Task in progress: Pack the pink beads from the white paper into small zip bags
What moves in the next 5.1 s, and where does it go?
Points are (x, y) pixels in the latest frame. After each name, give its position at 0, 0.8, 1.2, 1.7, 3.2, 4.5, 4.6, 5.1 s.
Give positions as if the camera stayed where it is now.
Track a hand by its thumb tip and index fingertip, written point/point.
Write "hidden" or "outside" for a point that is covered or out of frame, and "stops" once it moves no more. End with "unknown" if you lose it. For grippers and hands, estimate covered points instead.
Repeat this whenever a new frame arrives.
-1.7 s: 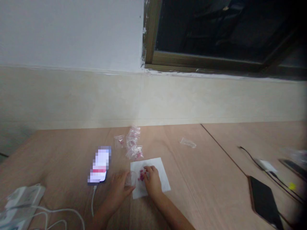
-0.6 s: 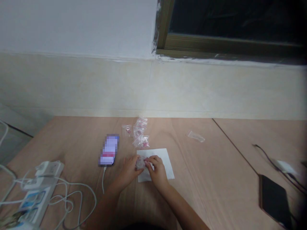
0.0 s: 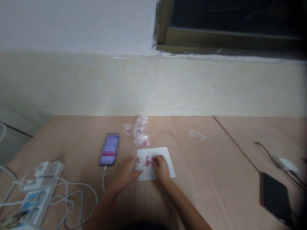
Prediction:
small clear zip bag: (139, 164) (138, 166) (138, 164) (139, 166) (141, 163) (149, 176) (150, 175) (151, 172)
left hand: (141, 172)/(140, 160) (140, 173)/(140, 163) (141, 172)/(141, 161) (142, 173)/(142, 162) (144, 169)/(141, 160) (152, 168)/(148, 175) (151, 167)/(148, 173) (147, 167)/(145, 172)
right hand: (155, 160)/(152, 160) (154, 162)/(151, 159) (153, 165)/(150, 162) (154, 164)/(152, 165) (147, 166)/(148, 162) (149, 165)/(151, 169) (149, 166)/(151, 169) (157, 163)/(160, 168)

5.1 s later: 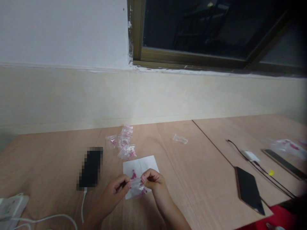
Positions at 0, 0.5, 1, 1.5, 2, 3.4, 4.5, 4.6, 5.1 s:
small clear zip bag: (137, 188) (138, 195) (132, 188) (136, 194) (135, 188) (138, 185) (133, 193) (132, 191) (127, 190)
left hand: (132, 183)/(130, 190) (138, 185)/(134, 193) (131, 181)/(128, 189) (136, 187)/(134, 195) (131, 180)/(129, 187) (142, 181)/(141, 188) (132, 197)/(126, 200) (127, 195)/(128, 193) (132, 199)/(130, 180)
right hand: (142, 177)/(145, 183) (138, 179)/(142, 186) (142, 178)/(143, 183) (135, 184)/(137, 188) (140, 179)/(142, 179) (140, 189)/(136, 188) (141, 192)/(139, 193) (138, 194)/(137, 195) (135, 185)/(136, 193)

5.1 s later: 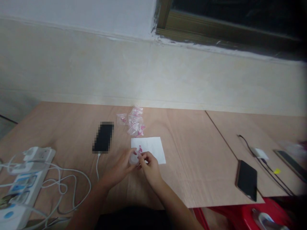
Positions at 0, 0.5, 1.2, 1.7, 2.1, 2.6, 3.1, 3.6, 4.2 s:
small clear zip bag: (134, 158) (126, 154) (133, 153) (127, 157) (124, 156) (127, 146) (128, 148) (127, 150) (130, 150)
pink beads: (141, 149) (141, 149) (141, 149) (141, 149) (141, 149) (141, 149) (141, 149) (138, 149) (135, 147)
left hand: (138, 165)/(137, 151) (131, 158)/(131, 147) (135, 161)/(136, 149) (132, 159)/(133, 153) (128, 159)/(128, 150) (131, 149)/(131, 140) (132, 152)/(132, 141) (131, 154)/(132, 144) (133, 153)/(134, 144)
right hand: (141, 155)/(142, 161) (141, 146)/(139, 146) (135, 152)/(134, 153) (129, 155)/(126, 157) (140, 151)/(137, 148) (143, 149)/(140, 149) (144, 144)/(143, 145) (141, 147)/(138, 146) (137, 148)/(134, 146)

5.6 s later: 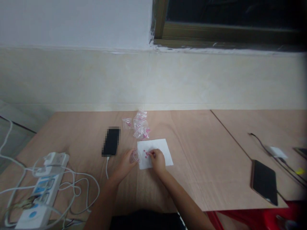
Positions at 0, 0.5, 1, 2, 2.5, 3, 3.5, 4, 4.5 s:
pink beads: (146, 154) (146, 154) (146, 154) (143, 154) (146, 152) (145, 151) (139, 152) (144, 150) (137, 151)
right hand: (151, 153)/(149, 155) (153, 156)/(148, 155) (150, 153)/(148, 155) (144, 155)/(142, 155) (149, 153)/(147, 152) (148, 153)/(145, 150) (141, 154)/(139, 152) (146, 151)/(142, 149) (140, 151)/(137, 151)

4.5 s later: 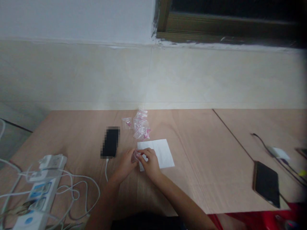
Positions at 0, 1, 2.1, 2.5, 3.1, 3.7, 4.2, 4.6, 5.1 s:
small clear zip bag: (136, 157) (139, 155) (144, 162) (147, 158) (145, 166) (145, 170) (145, 165) (149, 166) (152, 156)
pink beads: (137, 153) hidden (143, 167) (147, 161) (144, 173) (143, 178) (145, 171) (151, 173) (154, 161)
left hand: (138, 159)/(139, 152) (143, 159)/(139, 149) (143, 157)/(142, 161) (143, 154)/(143, 158) (147, 158)/(144, 165) (148, 161)/(145, 168) (150, 158)/(145, 165) (145, 160)/(142, 166) (145, 152)/(145, 155)
right hand: (141, 153)/(138, 153) (147, 154)/(146, 155) (151, 153)/(151, 158) (151, 152)/(153, 156) (147, 159)/(150, 161) (148, 161)/(150, 164) (150, 159)/(150, 160) (154, 159)/(155, 163) (157, 147)/(158, 152)

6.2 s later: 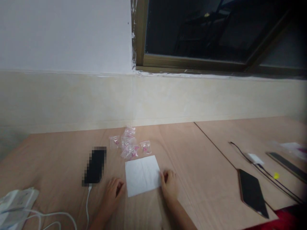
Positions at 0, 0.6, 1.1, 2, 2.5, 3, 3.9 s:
small clear zip bag: (126, 152) (126, 152) (126, 152) (126, 151) (130, 200) (133, 198) (139, 208)
left hand: (124, 186)/(124, 188) (124, 186)/(125, 189) (124, 186)/(124, 188) (126, 154)/(123, 154) (135, 200)/(138, 196) unknown
right hand: (162, 173)/(163, 177) (162, 176)/(162, 178) (165, 177)/(165, 180) (164, 174)/(165, 178) (132, 188)/(136, 200) (136, 195)/(136, 199) (138, 200)/(140, 203)

